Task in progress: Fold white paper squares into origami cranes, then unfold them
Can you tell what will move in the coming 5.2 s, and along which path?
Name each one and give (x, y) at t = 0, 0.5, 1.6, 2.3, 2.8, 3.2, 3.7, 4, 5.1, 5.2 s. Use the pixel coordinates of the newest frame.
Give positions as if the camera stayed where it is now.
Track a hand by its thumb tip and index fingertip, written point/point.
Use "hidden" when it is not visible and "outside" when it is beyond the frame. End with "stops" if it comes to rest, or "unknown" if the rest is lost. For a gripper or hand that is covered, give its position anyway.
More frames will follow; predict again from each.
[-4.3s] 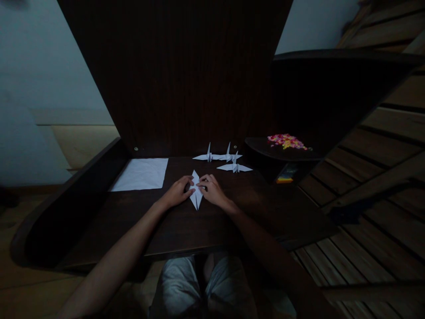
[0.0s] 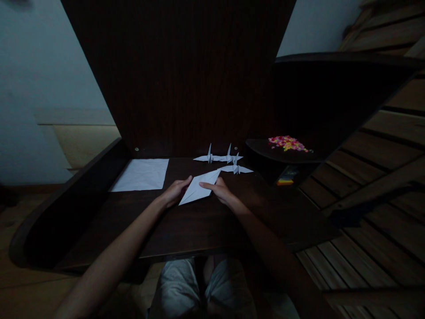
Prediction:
partly folded white paper crane: (199, 187) (199, 190) (199, 196) (194, 186) (194, 184) (194, 186) (196, 190) (197, 190) (197, 185) (197, 185)
right hand: (200, 185)/(201, 181) (199, 187)/(200, 183) (199, 182)/(200, 186) (198, 183)/(203, 187) (202, 180)/(203, 185) (198, 184)/(203, 186) (200, 180)/(205, 189) (201, 178)/(204, 189) (200, 182)/(203, 177) (201, 182)/(206, 177)

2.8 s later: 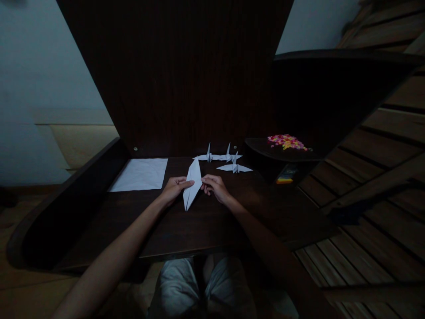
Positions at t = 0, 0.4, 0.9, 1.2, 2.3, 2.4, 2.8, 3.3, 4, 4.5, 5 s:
right hand: (201, 180)/(202, 184) (197, 183)/(202, 185) (199, 179)/(204, 188) (200, 177)/(203, 188) (199, 182)/(202, 177) (200, 182)/(205, 176) (199, 182)/(201, 181) (202, 182)/(199, 181) (199, 181)/(203, 177) (198, 181)/(203, 181) (197, 181)/(202, 185)

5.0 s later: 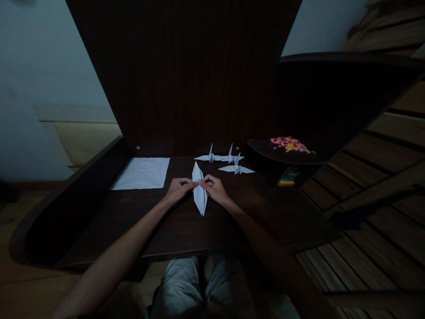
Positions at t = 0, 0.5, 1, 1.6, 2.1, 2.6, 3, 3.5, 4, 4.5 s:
partly folded white paper crane: (199, 188) (200, 189) (199, 185) (198, 184) (198, 186) (196, 188) (197, 195) (197, 199) (195, 207) (195, 189)
left hand: (199, 184)/(194, 188) (198, 182)/(196, 189) (199, 183)/(197, 185) (198, 182)/(195, 183) (199, 183)/(198, 184) (201, 187)/(197, 181) (203, 194)/(200, 186) (204, 195)/(202, 195) (204, 203)/(203, 201) (198, 184)/(198, 184)
right hand: (199, 181)/(203, 186) (199, 182)/(202, 184) (202, 181)/(204, 172) (201, 181)/(202, 180) (201, 182)/(202, 178) (200, 183)/(204, 179) (201, 180)/(203, 183) (205, 175)/(205, 181) (202, 177)/(205, 184) (198, 185)/(201, 185)

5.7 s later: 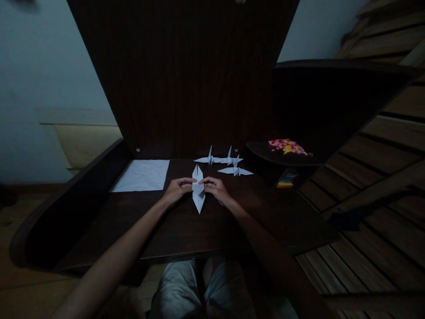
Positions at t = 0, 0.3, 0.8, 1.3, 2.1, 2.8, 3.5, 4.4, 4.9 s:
partly folded white paper crane: (198, 189) (199, 189) (198, 191) (197, 191) (198, 187) (198, 186) (196, 186) (197, 177) (197, 181)
left hand: (198, 188)/(196, 182) (199, 185)/(195, 186) (198, 186)/(192, 177) (197, 184)/(194, 180) (196, 183)/(199, 179) (198, 182)/(193, 183) (193, 181)/(193, 179) (197, 184)/(192, 172) (198, 184)/(194, 188)
right hand: (201, 189)/(201, 184) (200, 183)/(202, 184) (200, 184)/(204, 176) (203, 180)/(206, 174) (199, 185)/(196, 179) (200, 184)/(199, 178) (201, 188)/(200, 180) (200, 184)/(202, 175) (199, 184)/(199, 183)

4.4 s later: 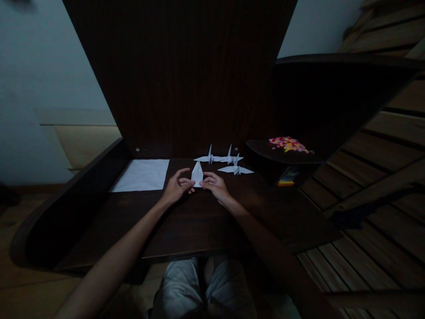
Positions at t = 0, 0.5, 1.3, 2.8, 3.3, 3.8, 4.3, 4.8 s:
left hand: (197, 183)/(192, 171) (198, 183)/(194, 187) (198, 184)/(191, 180) (199, 187)/(195, 175) (197, 184)/(192, 176) (196, 185)/(192, 178) (196, 184)/(196, 183) (198, 185)/(194, 182)
right hand: (200, 184)/(202, 175) (199, 183)/(199, 183) (199, 182)/(201, 185) (199, 185)/(202, 180) (199, 186)/(200, 169) (201, 183)/(201, 171) (201, 183)/(201, 182) (200, 184)/(202, 180)

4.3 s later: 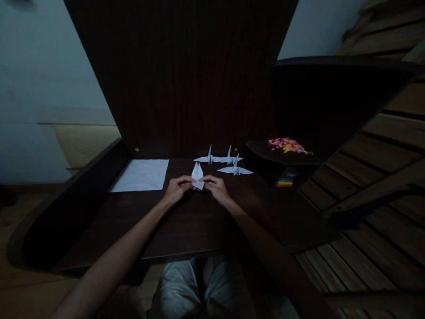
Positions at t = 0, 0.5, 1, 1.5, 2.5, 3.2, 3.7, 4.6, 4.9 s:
left hand: (196, 185)/(196, 184) (197, 185)/(194, 183) (196, 183)/(194, 182) (199, 186)/(197, 180) (196, 183)/(193, 170) (196, 183)/(197, 178) (194, 182)/(195, 181) (198, 186)/(196, 179) (199, 188)/(198, 184)
right hand: (201, 184)/(201, 183) (200, 185)/(202, 180) (199, 184)/(199, 179) (199, 184)/(196, 182) (200, 183)/(202, 167) (202, 181)/(200, 179) (200, 183)/(200, 180) (199, 184)/(206, 177) (203, 179)/(204, 181)

